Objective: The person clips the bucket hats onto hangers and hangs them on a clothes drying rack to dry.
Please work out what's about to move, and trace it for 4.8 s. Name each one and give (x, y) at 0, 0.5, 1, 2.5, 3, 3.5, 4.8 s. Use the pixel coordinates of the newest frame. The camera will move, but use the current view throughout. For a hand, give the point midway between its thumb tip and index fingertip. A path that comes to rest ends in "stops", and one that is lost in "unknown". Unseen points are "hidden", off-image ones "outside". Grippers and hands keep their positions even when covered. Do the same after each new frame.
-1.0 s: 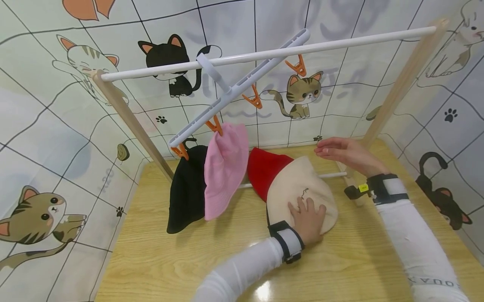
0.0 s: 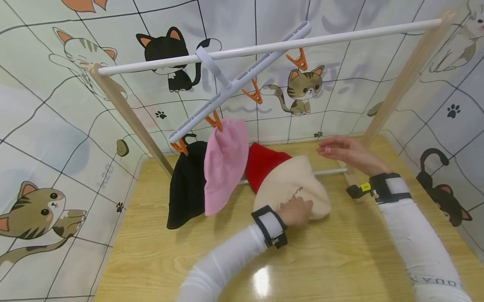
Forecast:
cream bucket hat: (293, 188) (292, 178) (292, 168) (263, 155) (258, 152) stops
pale blue hanger with orange clips: (237, 85) (237, 85) (237, 85) (238, 89) (237, 92) (239, 93) (240, 95)
left hand: (311, 216) (300, 193) (289, 170) (259, 141) (253, 133) (252, 131) (254, 128)
right hand: (325, 148) (318, 145) (300, 127) (255, 84) (253, 92) (259, 97) (263, 97)

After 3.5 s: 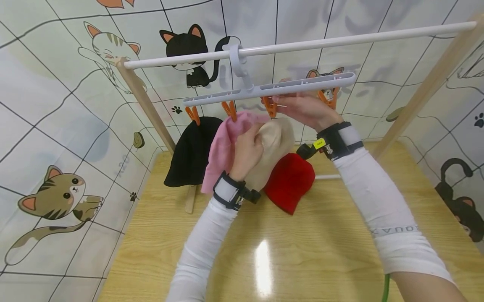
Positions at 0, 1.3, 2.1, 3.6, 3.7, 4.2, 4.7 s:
right hand: (277, 96) (280, 96) (280, 97) (320, 117) (324, 115) (320, 90) (319, 88)

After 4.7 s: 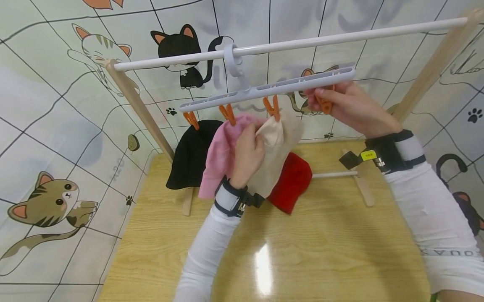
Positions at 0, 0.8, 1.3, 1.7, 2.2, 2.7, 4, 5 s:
cream bucket hat: (272, 153) (276, 150) (262, 160) stops
left hand: (265, 129) (284, 132) (309, 153) (315, 165) (314, 175) (308, 182) (308, 200) (310, 207)
right hand: (313, 88) (310, 94) (311, 95) (311, 96) (311, 98) stops

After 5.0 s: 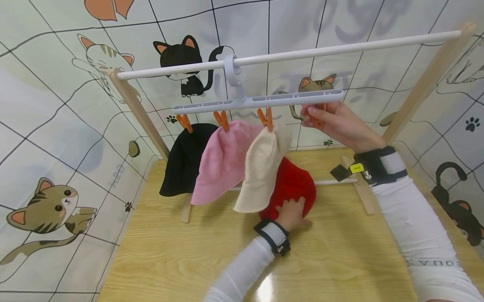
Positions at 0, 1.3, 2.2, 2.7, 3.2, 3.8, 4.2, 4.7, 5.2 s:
red bucket hat: (291, 186) (291, 187) (297, 186) (309, 185) (320, 188) (322, 189) (321, 185) (321, 177) (325, 174)
left hand: (311, 215) (305, 216) (302, 196) (311, 186) (311, 172) (311, 166) (312, 163) (310, 151) (314, 144)
right hand: (307, 108) (308, 112) (308, 114) (317, 103) (318, 105) (318, 111) (318, 110) stops

